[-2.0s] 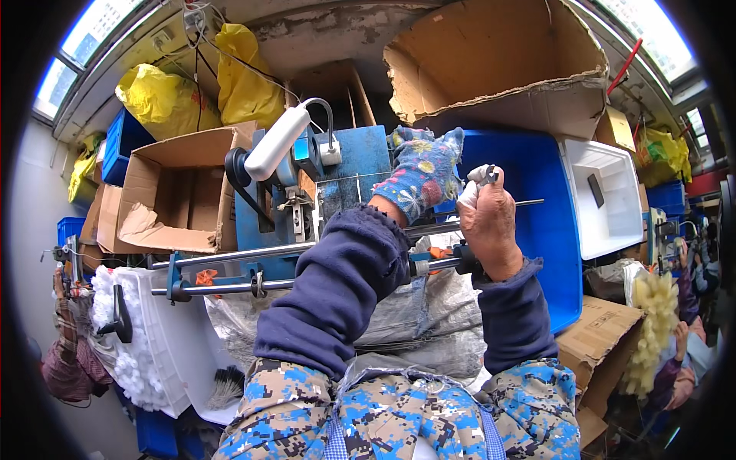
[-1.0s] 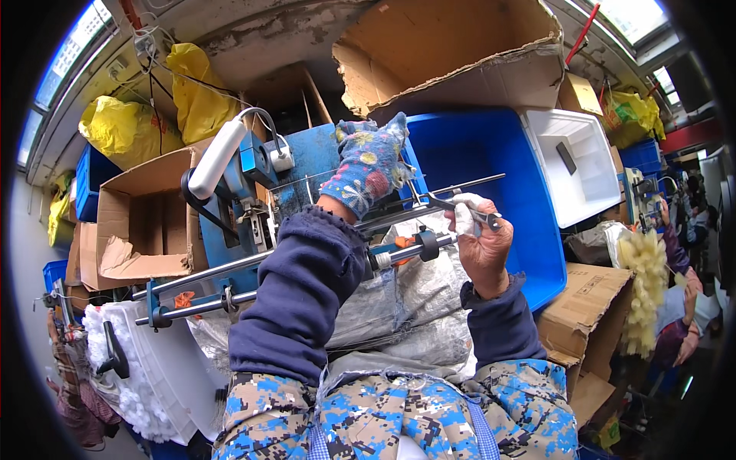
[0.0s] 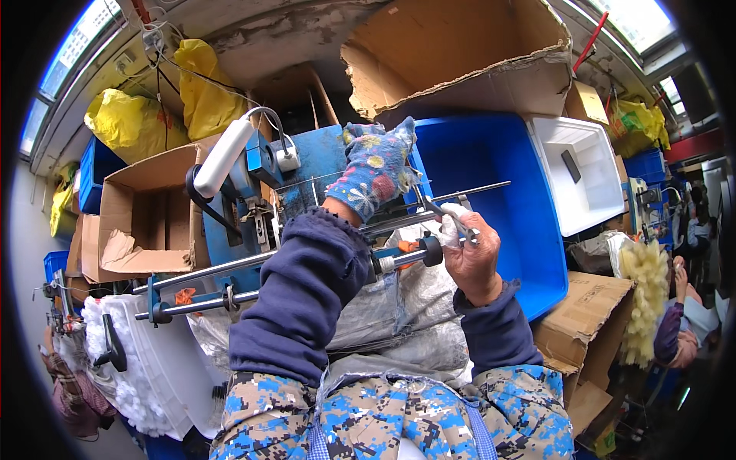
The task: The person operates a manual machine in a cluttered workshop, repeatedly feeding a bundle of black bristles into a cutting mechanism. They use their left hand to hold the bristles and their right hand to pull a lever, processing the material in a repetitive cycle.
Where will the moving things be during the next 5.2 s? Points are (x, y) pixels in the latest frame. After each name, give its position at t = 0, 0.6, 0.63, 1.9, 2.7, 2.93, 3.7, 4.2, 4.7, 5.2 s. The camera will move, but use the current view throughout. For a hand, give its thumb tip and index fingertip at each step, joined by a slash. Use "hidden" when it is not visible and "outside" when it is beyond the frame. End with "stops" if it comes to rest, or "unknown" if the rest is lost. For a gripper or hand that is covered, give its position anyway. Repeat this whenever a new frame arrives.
small metal wrench: (451, 219) (445, 166) (444, 164) (450, 335) hidden hidden hidden hidden hidden hidden
sliding carriage with black grip: hidden hidden hidden (329, 278) (329, 278) (329, 278) (329, 278) (329, 278) (330, 277) (281, 285)
bundle of black bristle wire brushes: hidden hidden hidden (295, 382) (295, 382) (280, 380) (268, 397) (262, 375) (276, 363) (271, 367)
thin wire brush: hidden hidden hidden hidden hidden hidden (316, 173) (320, 173) (323, 173) (287, 181)
right hand: (446, 220)/(447, 210) (433, 191)/(437, 177) (434, 189)/(436, 176) (427, 340)/(419, 331) (358, 417)/(348, 413) (343, 411)/(342, 406) (343, 177)/(338, 173) (340, 176)/(340, 169) (322, 217)/(328, 184) (268, 229)/(279, 187)

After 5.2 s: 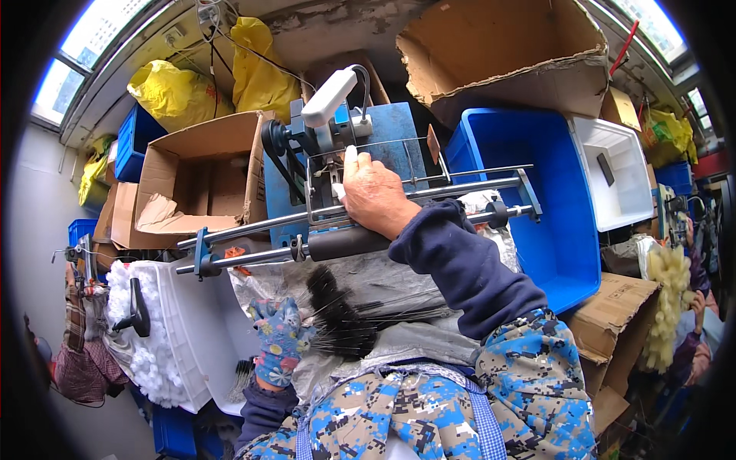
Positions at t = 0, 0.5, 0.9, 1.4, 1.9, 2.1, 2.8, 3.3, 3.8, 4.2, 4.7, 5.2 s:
sliding carriage with black grip: (348, 243) (402, 234) (399, 235) (399, 235) (399, 235) (399, 235) (388, 235) (372, 238) (400, 233) stops
bundle of black bristle wire brushes: (338, 317) (336, 312) (334, 315) (337, 317) (338, 315) (339, 316) (344, 319) (335, 313) (334, 315) (357, 327) (350, 327) (344, 313)
thin wire brush: (362, 145) (399, 142) hidden hidden hidden hidden hidden hidden hidden hidden hidden hidden
thin wire brush: hidden hidden hidden (405, 151) (424, 146) (422, 140) (400, 140) (387, 142) (413, 164) hidden hidden hidden
left hand: (307, 330)/(298, 309) (301, 315)/(298, 296) (274, 308)/(274, 298) (313, 308)/(297, 279) (311, 303)/(310, 275) (310, 304)/(313, 276) (309, 294)/(313, 271) (256, 305)/(204, 286) (266, 301)/(227, 280) (336, 315)/(321, 291) (337, 285)/(343, 262) (287, 286)/(288, 274)
right hand: (338, 188)/(353, 150) (410, 163)/(413, 148) (440, 240)/(437, 235) (394, 159)/(388, 154) (377, 157)/(371, 151) (372, 153)/(367, 150) (377, 183)/(390, 145) (366, 188)/(378, 151) (436, 176)/(433, 176) (380, 285)/(365, 263) (375, 155)/(375, 150) (370, 153)/(367, 150)

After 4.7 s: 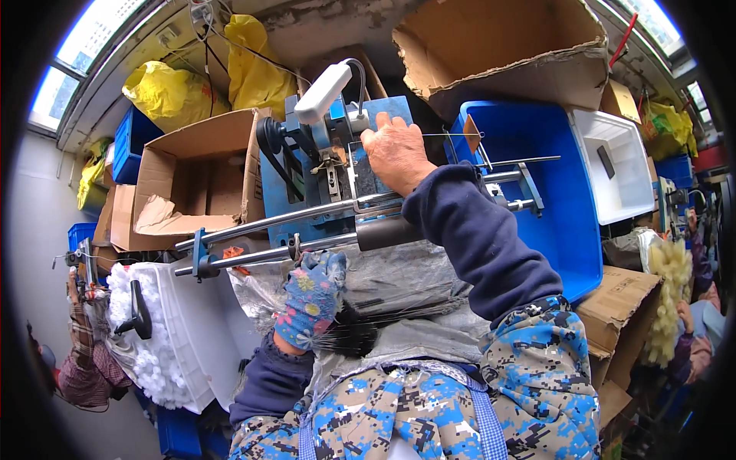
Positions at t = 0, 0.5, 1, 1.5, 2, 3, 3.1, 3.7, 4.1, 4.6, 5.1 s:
sliding carriage with black grip: (397, 231) (397, 231) (395, 231) (346, 240) (396, 232) (396, 232) (396, 232) (396, 232) (395, 233) (367, 237) (396, 231)
bundle of black bristle wire brushes: (348, 328) (338, 316) (342, 316) (336, 315) (337, 313) (341, 318) (341, 318) (345, 319) (343, 316) (348, 317) (339, 314)
thin wire brush: (424, 135) (420, 131) (406, 135) (365, 141) (403, 136) hidden hidden hidden hidden hidden hidden
thin wire brush: hidden hidden hidden hidden hidden (425, 140) (425, 140) (423, 137) (410, 133) (389, 136) (403, 135)
left hand: (336, 283)/(342, 260) (285, 285)/(286, 273) (243, 300)/(225, 289) (265, 300)/(244, 290) (235, 290)/(220, 281) (316, 302)/(319, 276) (317, 302)/(320, 278) (321, 301)/(324, 273) (311, 297)/(313, 281) (332, 306)/(317, 270) (304, 316)/(297, 305)
right hand: (373, 150)/(373, 145) (367, 148)/(365, 145) (382, 184)/(394, 149) (343, 193)/(356, 148) (422, 151)/(418, 150) (377, 153)/(376, 147) (377, 153)/(375, 147) (371, 150)/(367, 146) (380, 157)/(388, 136) (356, 185)/(371, 144) (389, 183)/(399, 151)

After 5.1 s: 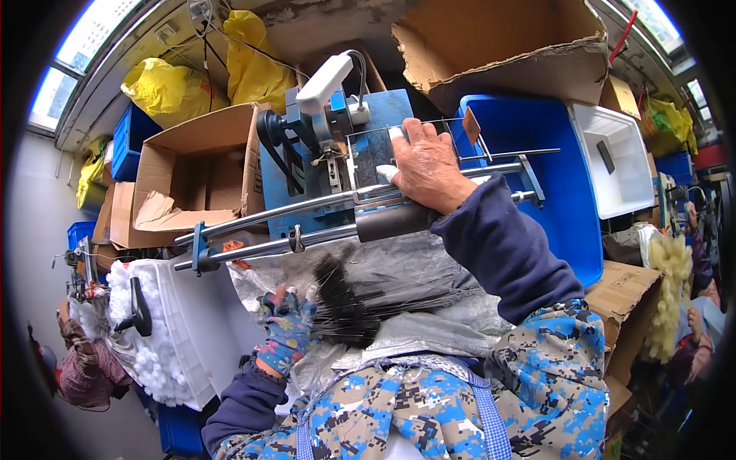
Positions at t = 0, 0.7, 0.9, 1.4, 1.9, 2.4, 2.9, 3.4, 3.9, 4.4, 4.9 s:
bundle of black bristle wire brushes: (339, 307) (308, 300) (309, 301) (310, 299) (305, 294) (315, 321) (328, 325) (322, 303) stops
thin wire brush: hidden hidden hidden hidden hidden hidden (336, 277) (472, 236) (433, 128) stops
left hand: (303, 309)/(297, 297) (279, 330)/(270, 290) (281, 329)/(274, 288) (282, 328)/(278, 283) (280, 327)/(279, 293) (277, 335)/(280, 309) (278, 327)/(289, 297) (284, 314)/(280, 280) (283, 303)/(281, 291) (266, 293)/(254, 276) (281, 303)/(230, 259)
right hand: (391, 173)/(401, 142) (435, 267)/(431, 262) (389, 306)/(381, 290) (425, 303)/(424, 297) (417, 288)/(417, 281) (421, 326)/(419, 319) (334, 270)/(328, 274) (501, 237)/(491, 226) (383, 138)/(381, 133) (375, 144)/(374, 137) (378, 140)/(373, 137)

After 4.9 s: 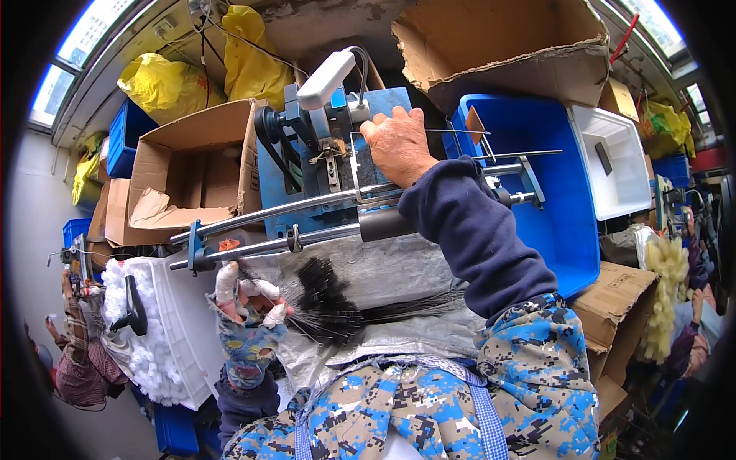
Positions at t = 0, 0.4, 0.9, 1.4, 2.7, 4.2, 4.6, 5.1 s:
sliding carriage with black grip: (397, 223) (397, 223) (398, 223) (330, 235) (398, 222) stops
thin wire brush: (428, 130) (423, 122) (406, 126) (359, 131) (394, 275) hidden hidden hidden
thin wire brush: hidden hidden hidden hidden hidden (430, 132) (428, 126) (409, 124)
left hand: (279, 305)/(227, 262) (290, 307)/(254, 267) (291, 303)/(230, 245) (279, 303)/(221, 259) (303, 295)/(291, 283) (269, 291)/(231, 257) (278, 289)/(239, 254) (262, 287)/(226, 253)
right hand: (376, 140)/(370, 137) (374, 136)/(365, 133) (388, 171)/(399, 131) (326, 181)/(344, 137) (406, 271)/(379, 259) (381, 141)/(379, 138) (377, 138)/(372, 133) (390, 171)/(398, 138)

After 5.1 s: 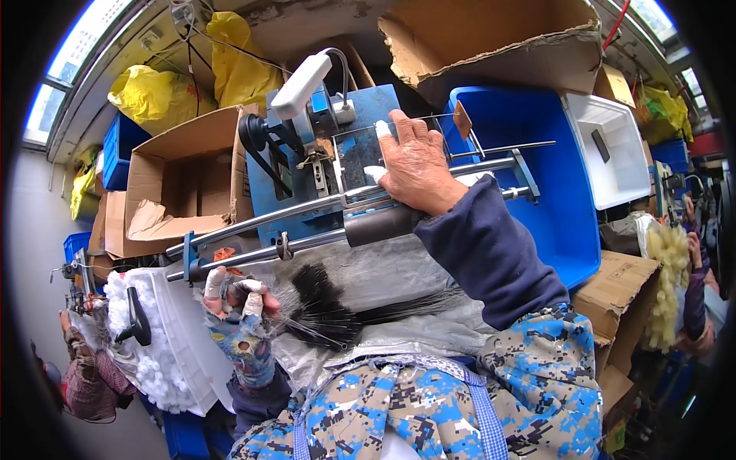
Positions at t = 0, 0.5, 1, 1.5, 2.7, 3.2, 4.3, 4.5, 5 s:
sliding carriage with black grip: (386, 224) (320, 239) (391, 221) (387, 225) (387, 225) (387, 225) (326, 239) (349, 233) (393, 220)
bundle of black bristle wire brushes: (320, 308) (320, 308) (320, 310) (332, 339) (321, 310) stops
thin wire brush: (397, 122) (347, 131) (399, 122) hidden hidden hidden hidden hidden hidden
thin wire brush: hidden hidden hidden hidden (409, 121) (409, 121) (352, 131) (367, 128) (395, 130)
left hand: (255, 295)/(218, 263) (265, 297)/(225, 265) (256, 286)/(221, 254) (307, 301)/(285, 286) (288, 293)/(284, 292) (296, 295)/(289, 294) (225, 290)/(196, 259) (234, 285)/(211, 256) (232, 284)/(218, 262)
right hand: (379, 171)/(386, 137) (318, 185)/(331, 139) (405, 132)/(404, 121) (340, 326)/(319, 288) (357, 141)/(354, 139) (354, 140)/(353, 139) (320, 185)/(335, 140) (344, 181)/(356, 139) (416, 146)/(414, 145)

